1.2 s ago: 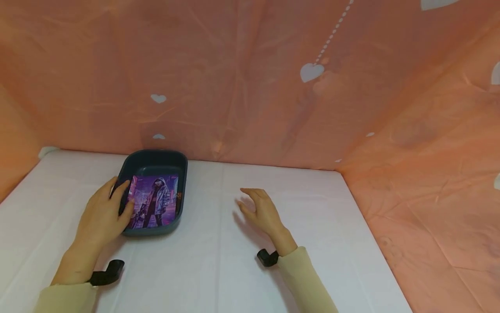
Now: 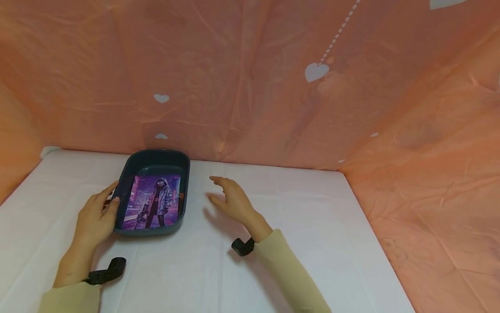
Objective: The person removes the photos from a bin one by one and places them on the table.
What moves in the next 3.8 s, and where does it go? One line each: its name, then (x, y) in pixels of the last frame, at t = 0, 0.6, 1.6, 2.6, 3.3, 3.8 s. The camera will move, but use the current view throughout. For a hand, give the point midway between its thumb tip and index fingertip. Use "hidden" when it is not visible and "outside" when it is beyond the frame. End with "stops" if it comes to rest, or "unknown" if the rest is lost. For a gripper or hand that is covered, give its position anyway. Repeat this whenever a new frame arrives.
purple cyberpunk figure photo: (154, 202) (154, 202) (154, 202) (152, 201) (151, 197) (156, 189)
right hand: (206, 186) (180, 169) (156, 165) (159, 167) (161, 170) (171, 163)

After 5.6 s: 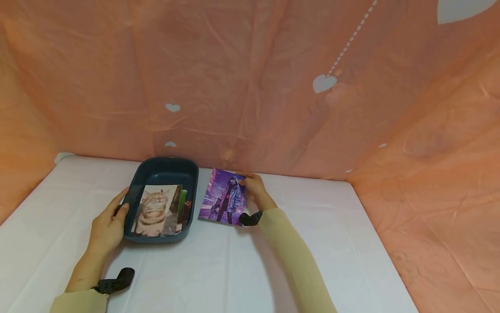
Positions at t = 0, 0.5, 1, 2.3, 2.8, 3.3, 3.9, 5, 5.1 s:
right hand: (233, 177) (231, 180) (234, 176) (204, 165) (183, 164) (169, 167) (165, 172) (160, 179) (160, 180)

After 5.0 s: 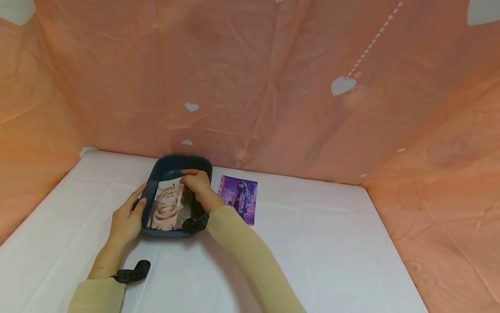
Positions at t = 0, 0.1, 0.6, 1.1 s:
orange tabby cat photo: (172, 203) (172, 202) (170, 197) (179, 193)
right hand: (176, 176) (176, 177) (180, 172) (190, 169)

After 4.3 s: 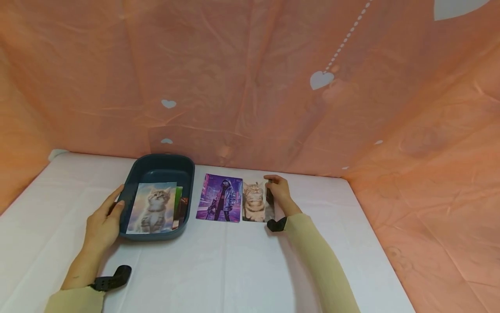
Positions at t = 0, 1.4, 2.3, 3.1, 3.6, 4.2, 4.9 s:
right hand: (262, 180) (256, 173) (207, 164) (181, 162) (164, 168) (158, 175) (158, 180)

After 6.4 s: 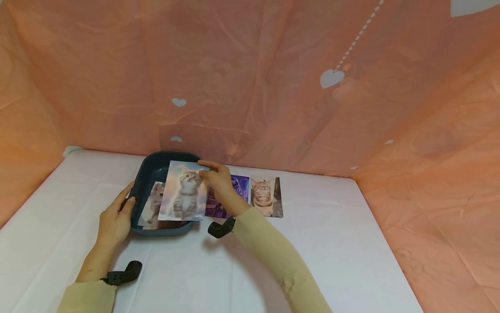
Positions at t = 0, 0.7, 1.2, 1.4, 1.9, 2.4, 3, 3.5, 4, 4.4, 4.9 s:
gray kitten photo with pastel background: (185, 190) (214, 192) (232, 198) (240, 199) (256, 202) (273, 202) (291, 201) (301, 200) (300, 197) stops
right hand: (195, 167) (223, 171) (240, 176) (247, 178) (262, 181) (278, 180) (294, 180) (303, 180) (302, 180) (301, 183) (305, 180)

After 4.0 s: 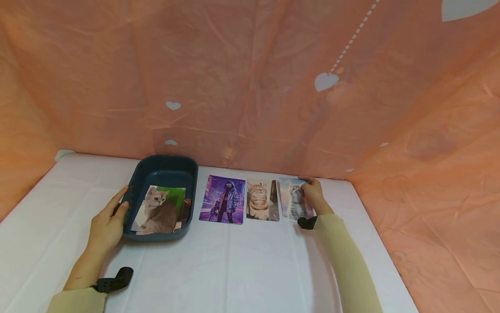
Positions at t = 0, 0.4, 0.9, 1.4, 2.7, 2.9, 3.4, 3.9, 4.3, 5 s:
right hand: (299, 182) (297, 185) (302, 182) (296, 180) (233, 170) (224, 170) (203, 168) (186, 169) (170, 172) (168, 175)

